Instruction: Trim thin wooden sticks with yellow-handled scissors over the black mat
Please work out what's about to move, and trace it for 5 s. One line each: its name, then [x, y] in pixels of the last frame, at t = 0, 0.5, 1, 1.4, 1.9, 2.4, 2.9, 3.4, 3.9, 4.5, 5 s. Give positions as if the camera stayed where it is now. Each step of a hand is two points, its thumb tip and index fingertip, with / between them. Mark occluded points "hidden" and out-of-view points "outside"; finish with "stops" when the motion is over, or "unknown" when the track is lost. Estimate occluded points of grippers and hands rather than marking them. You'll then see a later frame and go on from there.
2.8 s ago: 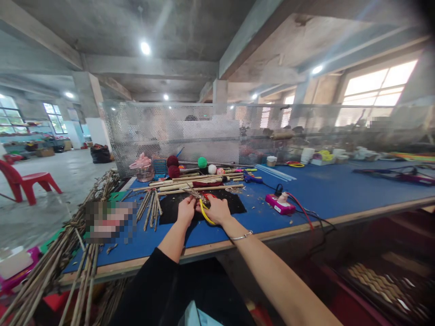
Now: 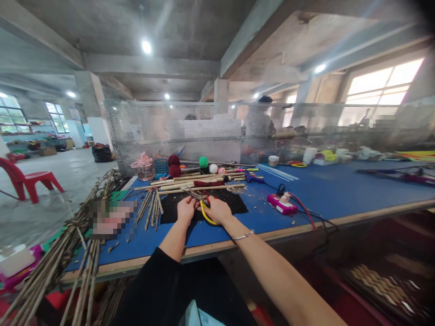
yellow-handled scissors: [203, 206] [203, 205] [206, 199] [210, 189] [219, 192] [217, 193] [218, 192] [226, 181] [217, 183] [209, 199] [206, 204]
left hand: [197, 198]/[199, 198] [198, 199]/[199, 200] [196, 197]/[195, 198] [196, 197]/[194, 198] [198, 196]/[198, 198] [197, 188]/[197, 191] [188, 192]/[188, 194] [209, 197]/[208, 203] unknown
right hand: [199, 208]/[209, 204] [200, 208]/[209, 205] [207, 203]/[214, 199] [214, 187]/[213, 186] [216, 192]/[219, 193] [215, 195]/[219, 194] [216, 194]/[220, 194] [222, 179]/[224, 183] [214, 181]/[215, 186] [205, 203]/[211, 196] [202, 208]/[208, 199]

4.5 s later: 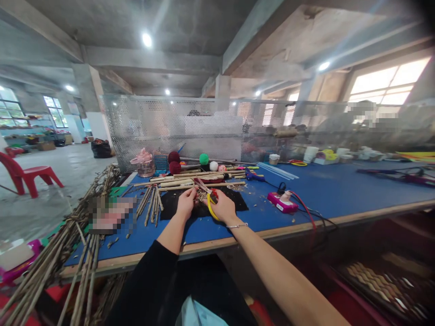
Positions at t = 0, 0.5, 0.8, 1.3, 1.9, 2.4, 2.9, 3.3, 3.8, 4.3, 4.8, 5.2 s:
left hand: [198, 189]/[199, 190] [201, 193]/[202, 195] [201, 193]/[203, 194] [201, 194]/[202, 197] [199, 194]/[201, 196] [197, 194]/[198, 193] [201, 195]/[201, 195] [200, 194]/[201, 194] [199, 195]/[200, 194] [200, 197]/[200, 196] [198, 195]/[200, 196] [197, 197]/[198, 199]
right hand: [205, 201]/[212, 194] [202, 205]/[208, 197] [202, 204]/[208, 198] [202, 205]/[210, 199] stops

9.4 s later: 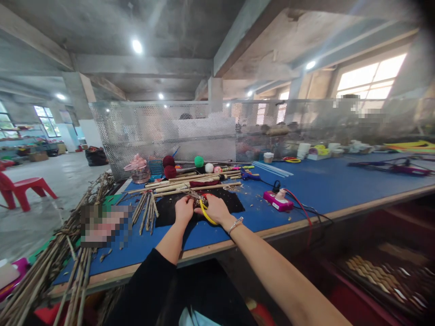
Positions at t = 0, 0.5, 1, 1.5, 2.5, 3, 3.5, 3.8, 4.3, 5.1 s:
yellow-handled scissors: [203, 204] [202, 204] [204, 203] [203, 204] [202, 204] [211, 215] [215, 211] stops
thin wooden stick: [189, 199] [188, 199] [187, 200] [188, 200] [188, 201] [179, 198] hidden hidden hidden hidden
thin wooden stick: hidden hidden hidden hidden hidden hidden hidden hidden [142, 202] [186, 194]
left hand: [192, 198]/[196, 200] [191, 198]/[194, 202] [190, 197]/[192, 200] [192, 198]/[193, 200] [192, 197]/[192, 199] [183, 196]/[184, 197] unknown
right hand: [197, 210]/[204, 200] [196, 211]/[207, 204] [198, 210]/[209, 203] [198, 210]/[207, 204] [196, 210]/[206, 206] [206, 218]/[214, 208] [208, 217]/[213, 205] stops

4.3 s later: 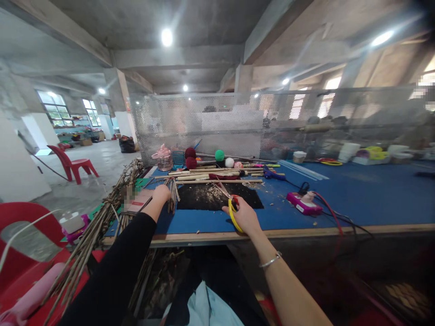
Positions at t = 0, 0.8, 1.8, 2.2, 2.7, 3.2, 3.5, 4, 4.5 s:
yellow-handled scissors: [232, 203] [229, 203] [195, 221] [225, 185] [225, 190] stops
thin wooden stick: [167, 187] [205, 184] [189, 190] [196, 194] [213, 195] [216, 198] stops
left hand: [168, 194]/[168, 192] [209, 186]/[209, 183] [191, 182]/[190, 181] [199, 184]/[199, 184] [217, 188]/[217, 187] [219, 192]/[219, 190] stops
right hand: [226, 208]/[231, 198] [227, 208]/[230, 198] [199, 231]/[195, 223] [218, 190]/[222, 187] [218, 193]/[223, 190] stops

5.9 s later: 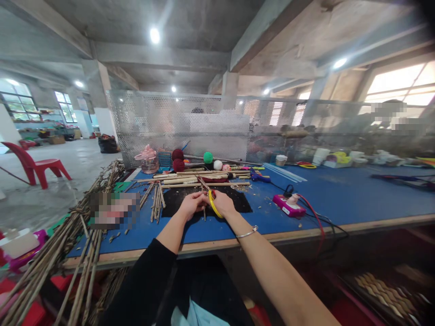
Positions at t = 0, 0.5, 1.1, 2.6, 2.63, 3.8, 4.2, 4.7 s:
thin wooden stick: [204, 203] [204, 202] [204, 202] [194, 201] [194, 201] [198, 200] [202, 202] [203, 203]
left hand: [208, 196]/[208, 193] [205, 194]/[207, 192] [205, 194]/[207, 193] [198, 190]/[199, 189] [198, 190]/[198, 189] [199, 190]/[199, 186] [203, 192]/[202, 188] [205, 194]/[204, 189]
right hand: [203, 199]/[212, 198] [204, 199]/[211, 198] [203, 200]/[211, 198] [214, 200]/[214, 198] [214, 200]/[215, 199] [212, 194]/[219, 191] [208, 198]/[212, 190] [204, 201]/[207, 192]

